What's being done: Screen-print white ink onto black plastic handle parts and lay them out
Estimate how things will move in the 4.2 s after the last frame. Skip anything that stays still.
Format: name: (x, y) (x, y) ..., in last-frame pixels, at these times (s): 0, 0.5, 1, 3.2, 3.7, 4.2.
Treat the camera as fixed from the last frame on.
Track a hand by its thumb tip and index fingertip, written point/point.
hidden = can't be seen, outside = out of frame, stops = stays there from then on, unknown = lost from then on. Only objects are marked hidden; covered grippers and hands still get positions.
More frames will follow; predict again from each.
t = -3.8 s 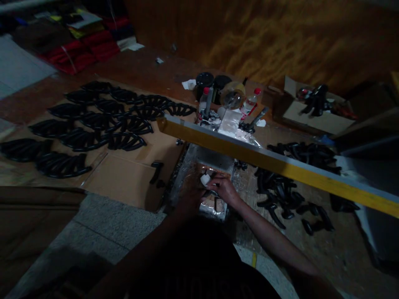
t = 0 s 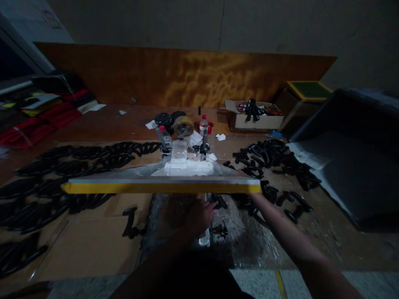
screen-printing frame with yellow edge: (184, 176) (184, 176) (185, 206) (188, 163) (188, 163) (191, 203)
black plastic handle: (216, 201) (183, 207) hidden hidden (120, 224) (96, 231)
black plastic handle: hidden hidden hidden (211, 192) (200, 199) hidden
left hand: (214, 211)/(217, 205) (146, 191)/(152, 185) (137, 199)/(150, 198) unknown
right hand: (231, 176)/(229, 175) (188, 210)/(179, 209) (214, 189)/(211, 186) (210, 196)/(207, 196) (208, 201)/(202, 195) (207, 198)/(207, 199)

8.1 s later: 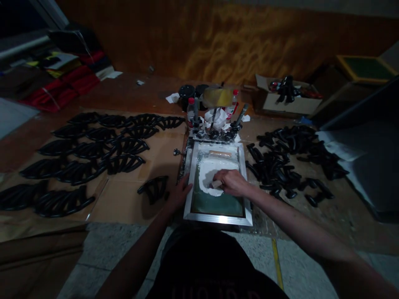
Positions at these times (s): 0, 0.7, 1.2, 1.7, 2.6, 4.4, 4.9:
screen-printing frame with yellow edge: (218, 182) (228, 167) (229, 141) (229, 141) (222, 183) (228, 133) (228, 133)
small ink-covered squeegee: (212, 179) (219, 124) stops
black plastic handle: hidden hidden (205, 188) (136, 196) (138, 196) (138, 196) hidden
black plastic handle: hidden hidden hidden (249, 170) hidden (213, 179) hidden
left hand: (192, 184)/(191, 175) (180, 155)/(189, 156) (205, 188)/(206, 189) (145, 194)/(142, 197) (187, 175)/(190, 171) (182, 147)/(191, 146) (143, 202)/(146, 203)

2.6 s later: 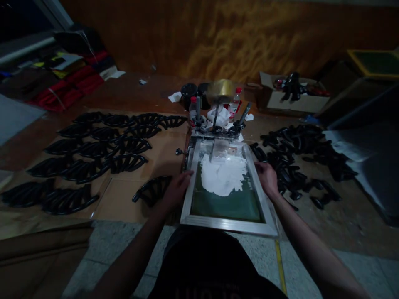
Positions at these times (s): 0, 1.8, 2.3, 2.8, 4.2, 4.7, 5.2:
screen-printing frame with yellow edge: (224, 184) (231, 132) (231, 132) (231, 132) (231, 132) (231, 143) (224, 182)
bunch of black plastic handles: hidden hidden (144, 192) (140, 185) (118, 185) stops
black plastic handle: hidden hidden hidden hidden (265, 181) (220, 182) hidden
left hand: (189, 176)/(192, 171) (183, 147)/(192, 146) (145, 202)/(148, 202) unknown
right hand: (247, 163)/(247, 160) (222, 183)/(222, 180) (164, 193)/(164, 190) (153, 196)/(155, 190) (262, 172)/(261, 167) (229, 185)/(220, 180) (250, 166)/(248, 164)

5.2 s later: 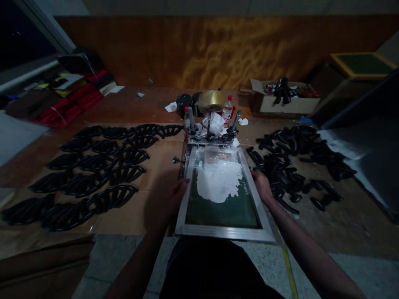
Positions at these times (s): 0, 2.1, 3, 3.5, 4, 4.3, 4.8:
screen-printing frame with yellow edge: (221, 188) (220, 151) (225, 178) (217, 190) (216, 189) (219, 190) (221, 149)
small ink-covered squeegee: (213, 157) (213, 157) (213, 157) (208, 177) (209, 196) (211, 158) (214, 133)
black plastic handle: hidden (237, 175) hidden hidden hidden hidden (213, 186)
left hand: (185, 182)/(188, 179) (182, 184)/(185, 186) (177, 166)/(188, 169) (190, 191)/(188, 181) (190, 191)/(187, 181) (182, 182)/(186, 177) (196, 171)/(203, 174)
right hand: (245, 171)/(244, 168) (234, 177)/(233, 177) unknown

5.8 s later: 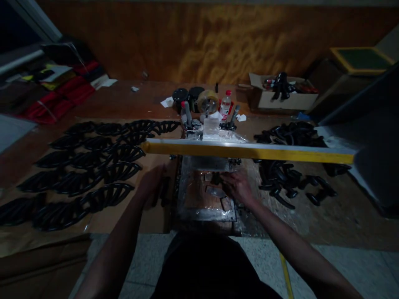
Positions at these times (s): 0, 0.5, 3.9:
screen-printing frame with yellow edge: (219, 146) (216, 186) (216, 184)
black plastic handle: (219, 179) hidden (144, 200)
left hand: (162, 166)/(166, 172) (180, 180)/(185, 175) (177, 176)/(184, 174)

